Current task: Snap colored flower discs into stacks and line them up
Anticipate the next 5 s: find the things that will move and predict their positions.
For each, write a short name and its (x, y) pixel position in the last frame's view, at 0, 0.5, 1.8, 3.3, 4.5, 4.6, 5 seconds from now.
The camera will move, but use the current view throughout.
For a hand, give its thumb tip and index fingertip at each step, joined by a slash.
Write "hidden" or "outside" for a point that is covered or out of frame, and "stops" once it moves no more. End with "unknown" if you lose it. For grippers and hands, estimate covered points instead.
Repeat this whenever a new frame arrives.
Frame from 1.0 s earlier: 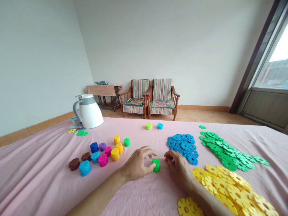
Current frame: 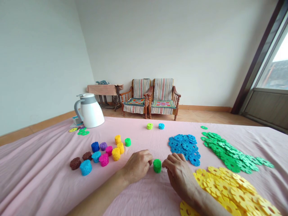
dark green disc stack: (158, 166) (158, 166) (157, 166) (138, 153) (131, 148) stops
left hand: (146, 163)/(150, 168) (147, 164)/(150, 169) (135, 183)/(139, 190) (146, 196)/(154, 196) (149, 193)/(153, 193) (149, 193)/(151, 195) (148, 193)/(151, 196)
right hand: (166, 164)/(163, 171) (167, 166)/(164, 171) (166, 171)/(160, 158) (146, 157)/(142, 147) (134, 152)/(135, 146) stops

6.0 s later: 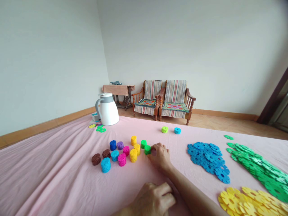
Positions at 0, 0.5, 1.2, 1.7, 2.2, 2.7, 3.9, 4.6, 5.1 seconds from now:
left hand: (169, 204)/(172, 207) (145, 177)/(155, 170) (142, 167)/(147, 164) (142, 167)/(147, 164) (141, 167)/(147, 164) (143, 167)/(149, 156) (145, 165)/(150, 154) (143, 165)/(147, 154) (143, 165)/(148, 152)
right hand: (150, 153)/(151, 152) (161, 158)/(153, 155) (158, 157)/(152, 156) (158, 157)/(151, 155) (159, 157)/(150, 154) (162, 159)/(153, 147) (157, 153)/(149, 148) stops

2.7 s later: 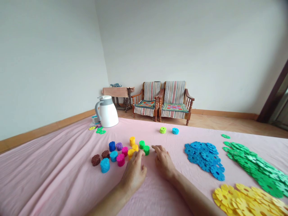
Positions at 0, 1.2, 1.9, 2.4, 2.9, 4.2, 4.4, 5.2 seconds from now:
left hand: (140, 167)/(147, 155) (143, 165)/(148, 154) (141, 165)/(145, 154) (141, 165)/(145, 153) (148, 176)/(153, 177) outside outside/(251, 211) outside/(241, 206)
right hand: (160, 159)/(151, 147) (154, 153)/(147, 148) (155, 154)/(148, 148) (155, 155)/(148, 149) (166, 153)/(158, 148) (242, 155)/(235, 152) (241, 155)/(232, 152) (217, 161)/(212, 166)

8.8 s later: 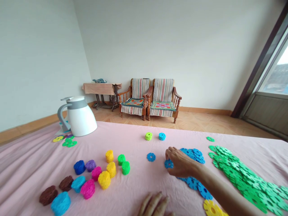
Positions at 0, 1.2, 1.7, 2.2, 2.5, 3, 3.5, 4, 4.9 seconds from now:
pile of blue flower discs: (193, 169) (193, 169) (193, 169) (193, 169) (193, 169) (193, 169) (193, 169) (191, 170) (169, 205)
blue flower disc: (169, 164) (151, 153) (151, 157) stops
pile of yellow flower discs: (214, 210) (214, 210) (214, 210) (214, 210) (214, 210) outside outside outside outside
right hand: (171, 168)/(168, 161) (154, 152)/(152, 151) (170, 152)/(165, 151) (178, 155)/(175, 150) (194, 150)/(195, 148) outside outside (193, 149)/(191, 146) (170, 168)/(164, 168)

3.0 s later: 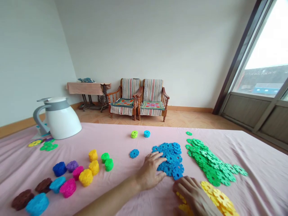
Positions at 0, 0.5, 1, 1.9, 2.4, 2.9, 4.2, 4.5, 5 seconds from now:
pile of blue flower discs: (170, 158) (170, 158) (170, 163) (143, 192) (145, 194) (145, 196) (106, 200) stops
blue flower disc: (134, 154) (134, 154) (134, 154) (134, 154) (134, 154) (134, 154) (131, 156) (132, 158) (127, 160)
pile of yellow flower discs: (211, 199) (217, 199) (204, 196) stops
left hand: (166, 177)/(168, 161) (164, 173)/(163, 156) (170, 147)/(171, 142) (149, 175)/(153, 163) (149, 173)/(153, 162) (157, 179)/(159, 167) (124, 171)/(130, 156) (125, 172)/(132, 156) (104, 195)/(105, 175)
right hand: (176, 208)/(178, 201) (196, 201)/(201, 207) (172, 144)/(171, 141) (148, 161)/(144, 162) unknown

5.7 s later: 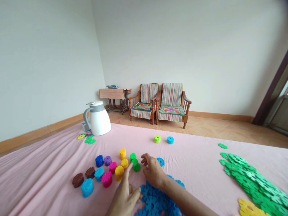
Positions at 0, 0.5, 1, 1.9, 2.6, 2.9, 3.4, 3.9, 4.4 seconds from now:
left hand: (140, 186)/(131, 166) (140, 184)/(132, 164) (140, 185)/(132, 163) (140, 185)/(131, 165) (141, 185)/(132, 164) (140, 188)/(136, 167) (157, 195)/(159, 185) (142, 170)/(149, 166) (136, 169)/(145, 168)
right hand: (148, 169)/(141, 158) (145, 165)/(138, 154) (144, 166)/(137, 155) (149, 169)/(141, 157) (147, 167)/(138, 164) (157, 163)/(149, 157) (187, 178)/(179, 174) (187, 182)/(178, 178) (188, 184)/(178, 180)

